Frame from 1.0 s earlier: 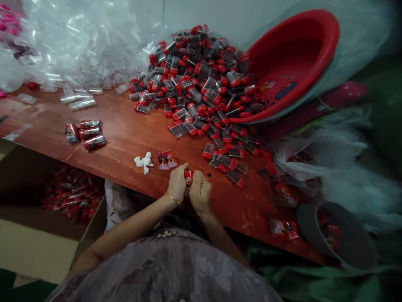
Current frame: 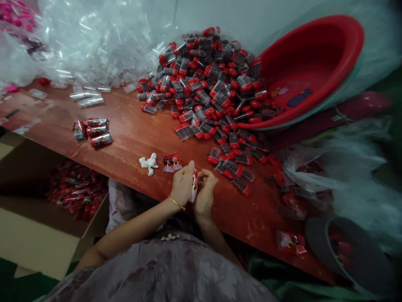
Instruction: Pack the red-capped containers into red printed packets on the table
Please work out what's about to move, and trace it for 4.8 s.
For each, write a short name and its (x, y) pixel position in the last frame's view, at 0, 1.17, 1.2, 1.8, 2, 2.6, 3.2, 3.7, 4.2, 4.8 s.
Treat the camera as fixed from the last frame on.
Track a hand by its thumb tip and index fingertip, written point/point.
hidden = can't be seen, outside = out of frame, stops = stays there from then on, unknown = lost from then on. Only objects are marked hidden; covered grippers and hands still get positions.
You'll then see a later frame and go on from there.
bunch of red printed packets: (195, 183) (178, 152) (178, 153) (180, 154) (178, 156) (178, 155) (177, 156) (177, 152) stops
red printed packet: hidden hidden hidden hidden hidden hidden hidden (185, 162) (180, 161) (197, 155)
left hand: (190, 159)/(193, 177) (172, 139)/(175, 143) (172, 140)/(175, 143) (178, 157)/(179, 152) (172, 154)/(171, 145) (173, 155)/(172, 148) (179, 154)/(180, 151) (189, 157)/(186, 157) (177, 156)/(177, 154) (202, 155)/(196, 158)
right hand: (209, 179)/(196, 172) (181, 156)/(179, 147) (181, 155)/(179, 148) (179, 163)/(184, 153) (184, 165)/(186, 156) (189, 165)/(186, 159) (195, 164)/(189, 160) (196, 159)/(190, 162) (191, 145)/(197, 141) (201, 156)/(196, 154)

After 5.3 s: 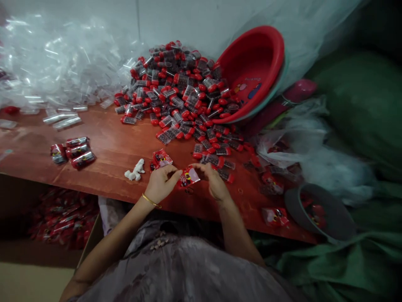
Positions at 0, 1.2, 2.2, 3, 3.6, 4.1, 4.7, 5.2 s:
red printed packet: (188, 177) (166, 166) (171, 172) (175, 178) (173, 173) (169, 170) (163, 165) (160, 169)
red-capped clear container: (198, 151) (194, 152) (186, 172) (186, 197) (186, 187) (181, 182) (177, 180) (175, 179)
left hand: (181, 171)/(179, 178) (165, 160)/(163, 168) (176, 172)/(173, 171) (172, 171)/(170, 176) (179, 177)/(173, 174) unknown
right hand: (202, 165)/(190, 168) (200, 151)/(193, 145) (177, 175)/(180, 170) (184, 190)/(181, 195) (185, 183)/(182, 184) (183, 179)/(179, 184) (175, 183)/(172, 187) (176, 182)/(170, 186)

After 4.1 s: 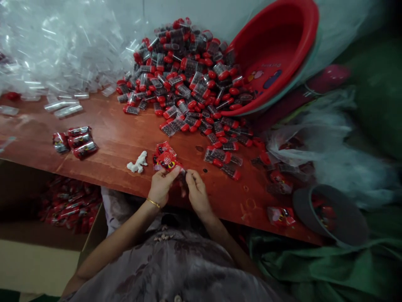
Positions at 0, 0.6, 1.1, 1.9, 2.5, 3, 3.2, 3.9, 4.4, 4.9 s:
red printed packet: (171, 164) (164, 159) (161, 162) (168, 161) (191, 171) (199, 177) (199, 176) (199, 177) (199, 177) (195, 178)
red-capped clear container: (183, 176) (178, 175) (176, 174) (178, 173) (191, 173) (199, 177) (199, 176) (199, 177) (199, 177) (195, 178)
right hand: (187, 174)/(182, 178) (178, 177)/(174, 181) (179, 177)/(172, 181) (184, 178)/(177, 183) (195, 183)/(195, 171) (195, 183)/(193, 179) (195, 182)/(194, 181) (195, 183)/(193, 181) (195, 183)/(192, 181) (191, 182)/(190, 178)

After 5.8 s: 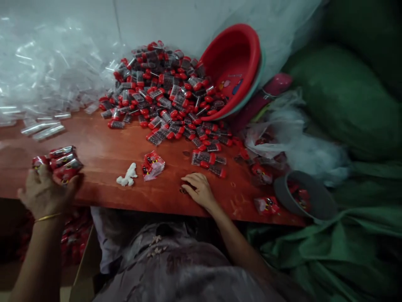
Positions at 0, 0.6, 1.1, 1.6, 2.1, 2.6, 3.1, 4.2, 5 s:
red printed packet: (65, 174) (63, 185) stops
red-capped clear container: (65, 174) (63, 185) stops
red printed packet: hidden hidden hidden hidden (165, 165) (173, 171) (174, 171) (165, 176) (168, 175)
red-capped clear container: hidden hidden hidden hidden hidden hidden (211, 156) (202, 166) (181, 188)
left hand: (81, 171)/(56, 161) (128, 177)/(128, 175) (151, 161)/(150, 153) (155, 162)/(156, 160) (165, 167)/(163, 158) (176, 170)/(172, 171) (176, 166)/(171, 168) (160, 170)/(163, 176) (172, 178)/(170, 174)
right hand: (183, 184)/(181, 180) (184, 184)/(181, 181) (204, 162)/(199, 155) (198, 178)/(192, 178) (171, 161)/(166, 165) (182, 166)/(178, 171) (203, 155)/(214, 154) (200, 170)/(203, 170) (187, 186)/(186, 187)

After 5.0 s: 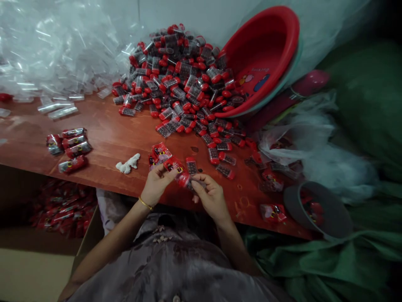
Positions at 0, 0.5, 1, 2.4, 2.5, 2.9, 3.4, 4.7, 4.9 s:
red printed packet: (175, 168) (179, 162) (169, 159) (172, 176) (173, 176) (179, 172) (178, 171) (175, 172) (179, 173)
red-capped clear container: (187, 182) (189, 178) (190, 179) (192, 179) (198, 178) (201, 184) (198, 185) (189, 190) (189, 183)
left hand: (180, 171)/(177, 167) (185, 172)/(183, 171) (170, 162)/(171, 161) (168, 170)/(163, 176) (168, 170)/(164, 175) (174, 169)/(171, 174) (173, 167)/(170, 172) (185, 176)/(177, 173) (185, 175)/(180, 174)
right hand: (193, 181)/(192, 182) (192, 175)/(189, 177) (188, 180)/(188, 178) (200, 180)/(194, 173) (201, 181)/(201, 176) (196, 192)/(199, 187) (193, 192)/(197, 187) (182, 192)/(181, 189) (185, 187)/(183, 181)

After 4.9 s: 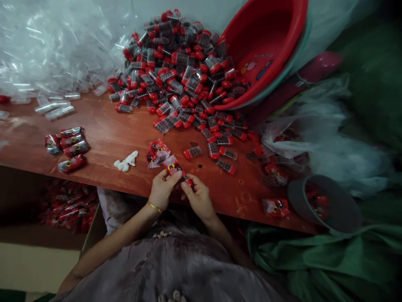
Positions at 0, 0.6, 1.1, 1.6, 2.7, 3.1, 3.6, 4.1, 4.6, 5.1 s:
red printed packet: (174, 170) (168, 173) (56, 143) stops
red-capped clear container: (186, 180) (173, 176) (56, 143) stops
red printed packet: hidden hidden hidden hidden (163, 153) (171, 156) (165, 156) (163, 159) (165, 165) (163, 168)
red-capped clear container: (192, 152) (192, 152) (192, 152) (192, 152) (192, 152) (192, 152) (192, 152) (193, 152) (194, 161) (191, 167)
left hand: (182, 171)/(177, 171) (177, 177)/(175, 175) (80, 147)/(61, 140) (128, 157)/(131, 157) (166, 157)/(162, 147) (170, 159)/(167, 158) (168, 152)/(167, 153) (165, 158)/(163, 159) (167, 161)/(164, 165) (164, 161)/(162, 168)
right hand: (183, 184)/(181, 178) (175, 183)/(172, 175) (184, 170)/(184, 166) (181, 172)/(180, 168) (171, 152)/(170, 161) (174, 156)/(177, 168) (174, 138)/(180, 136) (188, 156)/(192, 147) (204, 165)/(203, 155) (194, 170)/(192, 166)

